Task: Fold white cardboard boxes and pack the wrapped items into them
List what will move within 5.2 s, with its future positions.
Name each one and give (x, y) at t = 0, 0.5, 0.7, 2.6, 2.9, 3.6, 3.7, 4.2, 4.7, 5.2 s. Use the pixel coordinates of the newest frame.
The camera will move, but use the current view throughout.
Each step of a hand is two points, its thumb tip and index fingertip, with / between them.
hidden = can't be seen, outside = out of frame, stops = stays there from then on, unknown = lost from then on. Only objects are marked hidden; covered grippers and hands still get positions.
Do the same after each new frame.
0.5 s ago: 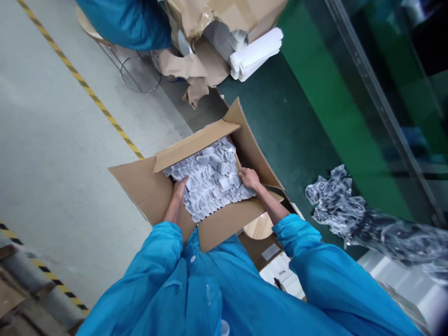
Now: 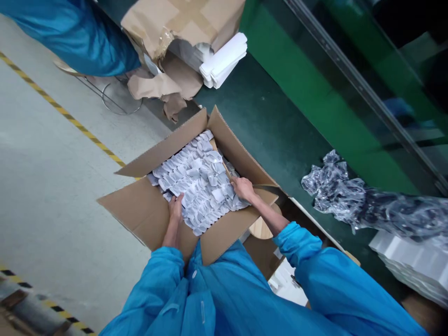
right hand: (229, 186)/(232, 182) (229, 186)/(232, 182) (230, 187)/(233, 183) (227, 178)/(229, 177) (226, 182)/(228, 179) (229, 179)/(231, 177) (228, 179)/(230, 177) (200, 133)/(205, 128) (201, 134)/(207, 130) (202, 138)/(205, 132)

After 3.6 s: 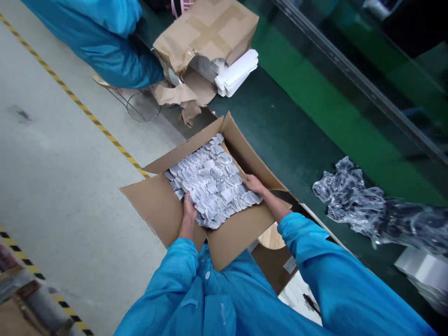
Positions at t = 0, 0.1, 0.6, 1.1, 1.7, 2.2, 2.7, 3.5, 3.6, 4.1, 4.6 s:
cardboard sheet loaded with wrapped items: (211, 181) (212, 180) (207, 181) (205, 183) (206, 184) (213, 189) (217, 190) (217, 191) (217, 190) (211, 186) (212, 186)
right hand: (238, 181)/(240, 180) (238, 180)/(239, 179) (213, 137)/(217, 133) (213, 137)/(219, 134) (214, 141)/(217, 136) (211, 170)/(214, 165) (240, 172)/(245, 170) (239, 175)/(241, 173) (237, 176)/(239, 174) (236, 182)/(237, 179) (237, 183)/(239, 181)

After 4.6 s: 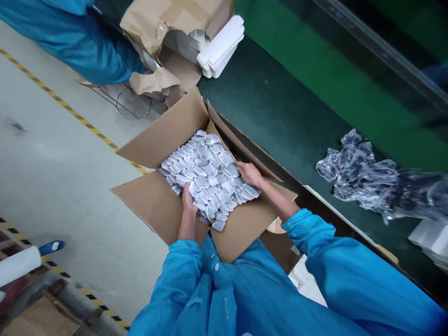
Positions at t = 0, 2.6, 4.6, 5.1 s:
cardboard sheet loaded with wrapped items: (208, 177) (221, 180) (272, 92) (271, 98)
left hand: (188, 182)/(191, 181) (183, 181)/(190, 177) (265, 46)/(260, 58) (259, 57)/(255, 57)
right hand: (233, 171)/(235, 169) (266, 171)/(269, 179) (292, 107)/(291, 110) (292, 117)/(293, 120)

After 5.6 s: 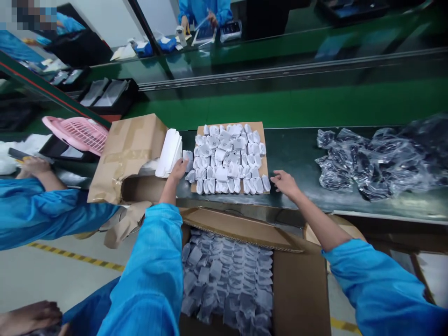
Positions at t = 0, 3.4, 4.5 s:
right hand: (268, 175)/(271, 173) (239, 151)/(239, 146) (198, 293)/(198, 279)

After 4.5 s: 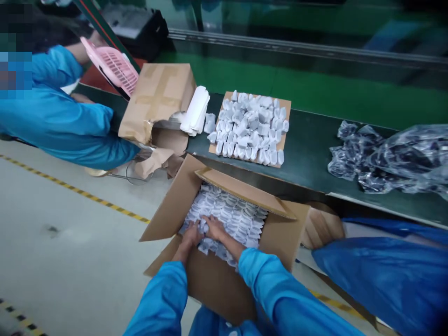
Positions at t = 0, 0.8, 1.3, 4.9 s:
handful of white wrapped items: (203, 227) (245, 144) (252, 118) hidden
right hand: (202, 229)/(203, 221) (250, 136)/(253, 129) (268, 109)/(273, 107) unknown

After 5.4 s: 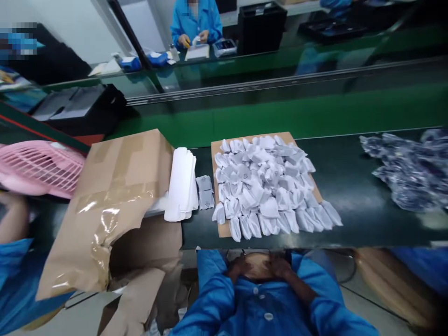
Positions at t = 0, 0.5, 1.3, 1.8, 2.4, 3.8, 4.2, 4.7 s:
white folding cardboard box: (181, 183) (181, 183) (190, 196) (288, 301) (285, 291) (272, 280) (278, 281) (274, 275)
left hand: (260, 263)/(257, 253) (227, 240)/(225, 233) (211, 246)/(200, 229) outside/(243, 281) (263, 298)/(262, 274) (270, 272)/(236, 236) (283, 283)/(250, 245) (285, 289)/(260, 254)

